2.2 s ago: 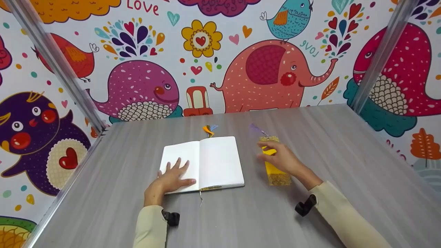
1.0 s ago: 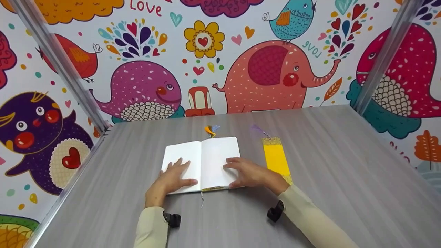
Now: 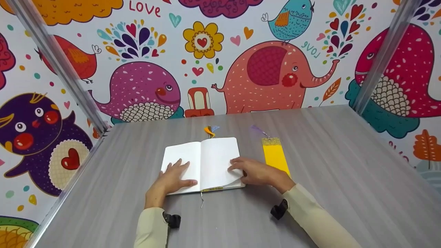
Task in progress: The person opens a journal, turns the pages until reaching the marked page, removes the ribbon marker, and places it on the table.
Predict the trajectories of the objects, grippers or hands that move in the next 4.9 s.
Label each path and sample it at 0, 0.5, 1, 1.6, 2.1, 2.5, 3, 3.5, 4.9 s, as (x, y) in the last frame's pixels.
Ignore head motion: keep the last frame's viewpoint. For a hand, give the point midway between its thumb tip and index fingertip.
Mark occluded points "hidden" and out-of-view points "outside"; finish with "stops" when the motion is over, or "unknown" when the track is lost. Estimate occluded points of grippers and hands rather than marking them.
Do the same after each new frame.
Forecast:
right hand: (234, 178) (237, 158) (239, 154) (235, 158) (224, 150) (207, 161) (195, 181) (196, 188) (199, 190)

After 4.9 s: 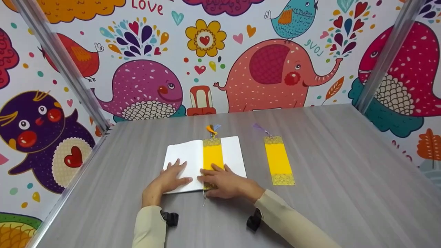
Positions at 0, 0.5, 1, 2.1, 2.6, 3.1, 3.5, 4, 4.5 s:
yellow bookmark with blue tassel: (214, 162) (214, 162) (213, 164) (212, 164) (218, 162) (227, 145) (255, 134) (285, 124) (291, 137)
right hand: (201, 188) (209, 163) (216, 156) (216, 165) (221, 158) (232, 142) (261, 130) (290, 119) unknown

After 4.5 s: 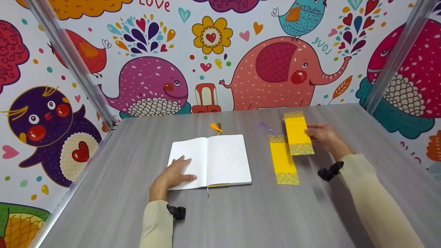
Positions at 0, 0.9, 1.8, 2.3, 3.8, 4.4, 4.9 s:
yellow bookmark with blue tassel: (296, 136) (306, 160) stops

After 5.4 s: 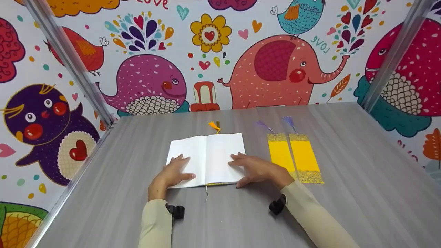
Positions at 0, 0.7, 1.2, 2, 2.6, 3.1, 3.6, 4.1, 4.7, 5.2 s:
right hand: (231, 178) (238, 165) (242, 147) (240, 150) (232, 144) (220, 142) (205, 161) (203, 174) stops

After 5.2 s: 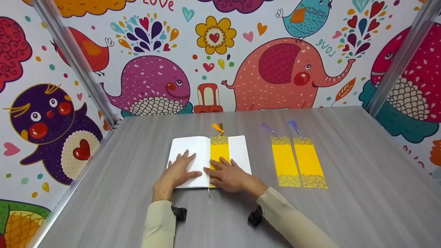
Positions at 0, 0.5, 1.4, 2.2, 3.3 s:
yellow bookmark with orange tassel: (220, 161) (220, 161) (220, 161) (220, 160) (223, 139)
right hand: (207, 178) (207, 177) (223, 158) (222, 163) (230, 140)

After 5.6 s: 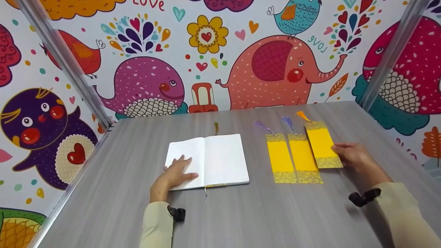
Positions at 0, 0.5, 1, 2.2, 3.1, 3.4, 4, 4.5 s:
yellow bookmark with orange tassel: (323, 144) (327, 153) stops
right hand: (331, 151) (336, 159) (337, 163) (263, 155) (229, 168) (229, 177) (232, 180) (233, 180)

